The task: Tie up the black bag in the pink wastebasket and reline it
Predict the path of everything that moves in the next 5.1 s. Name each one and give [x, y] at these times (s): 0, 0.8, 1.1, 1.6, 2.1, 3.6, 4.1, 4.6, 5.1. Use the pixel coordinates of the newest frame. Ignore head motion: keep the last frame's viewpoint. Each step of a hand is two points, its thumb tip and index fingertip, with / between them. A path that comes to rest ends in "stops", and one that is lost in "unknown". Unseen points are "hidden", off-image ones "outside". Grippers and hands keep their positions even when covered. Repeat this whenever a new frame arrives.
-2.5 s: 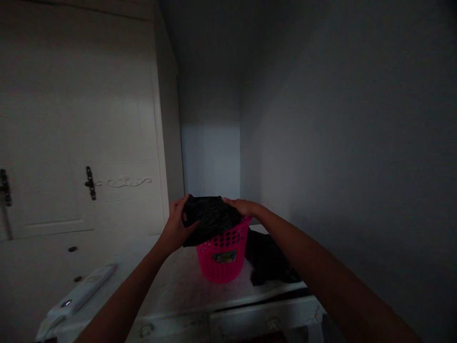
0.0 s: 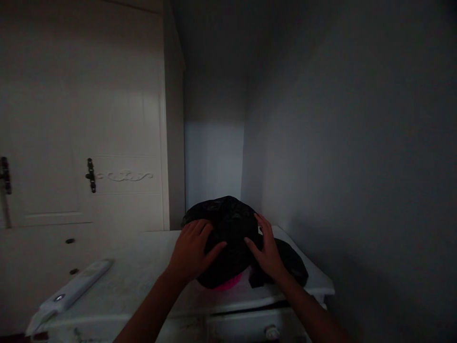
black plastic bin liner: [224, 238] [226, 238] [225, 243] [218, 243] stops
left hand: [224, 243]/[216, 232] [218, 230]/[218, 213] [194, 255]/[181, 241] [196, 253]/[199, 249] unknown
right hand: [248, 237]/[255, 216] [263, 244]/[259, 239] [266, 244]/[266, 237] [244, 272]/[238, 250] stops

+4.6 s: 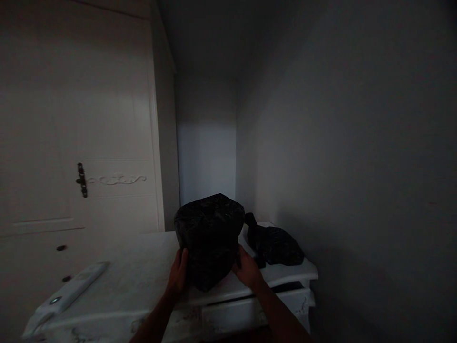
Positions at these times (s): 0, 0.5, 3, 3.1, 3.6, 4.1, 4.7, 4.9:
black plastic bin liner: [209, 239] [209, 239] [209, 239] [209, 239] [208, 239] [207, 236] [212, 222] [212, 220]
left hand: [185, 249]/[190, 245] [185, 250]/[189, 246] [185, 249]/[189, 247] [185, 249]/[189, 247] [185, 250]/[188, 246] [176, 252]/[171, 243] [188, 237]/[186, 222] [191, 227]/[193, 219]

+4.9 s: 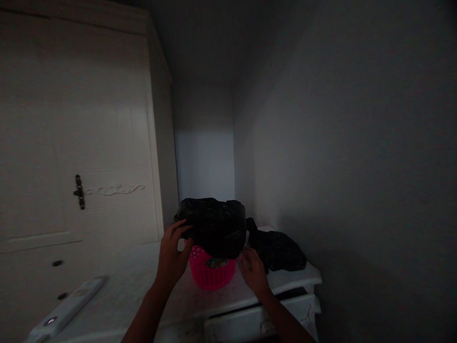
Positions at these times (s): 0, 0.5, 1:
left hand: [190, 236]/[192, 227] [204, 231]/[206, 224] [200, 229]/[205, 228]
right hand: [242, 257]/[240, 249] [240, 259]/[242, 246] [249, 237]/[246, 234]

